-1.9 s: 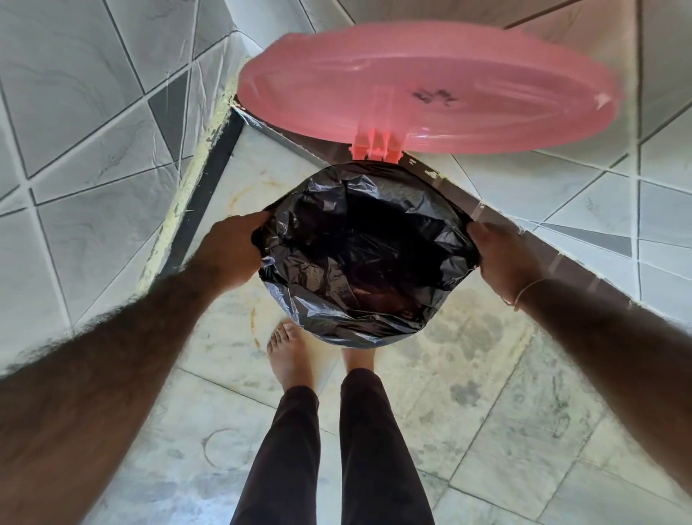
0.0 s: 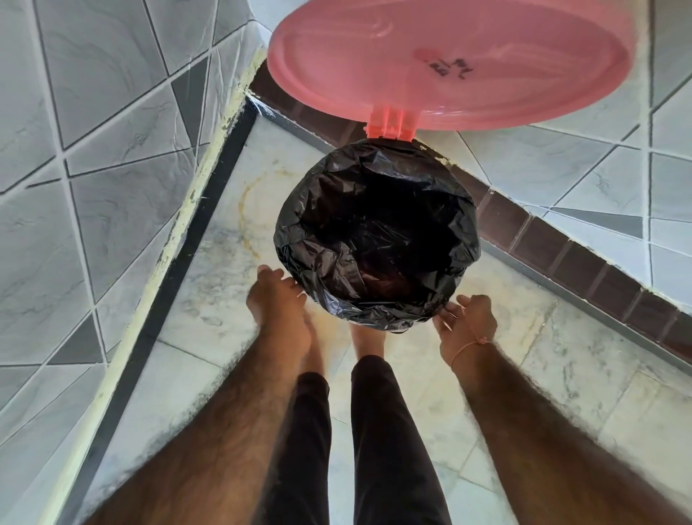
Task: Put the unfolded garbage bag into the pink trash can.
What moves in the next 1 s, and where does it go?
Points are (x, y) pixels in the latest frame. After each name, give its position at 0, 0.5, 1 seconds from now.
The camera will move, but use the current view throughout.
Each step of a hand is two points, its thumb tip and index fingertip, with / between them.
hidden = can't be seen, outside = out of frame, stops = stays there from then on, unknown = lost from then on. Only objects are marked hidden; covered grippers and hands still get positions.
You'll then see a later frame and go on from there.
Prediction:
pink trash can lid: (449, 60) (449, 60) (384, 245)
right hand: (462, 295)/(446, 296) (577, 177)/(539, 190) (449, 264)/(449, 244)

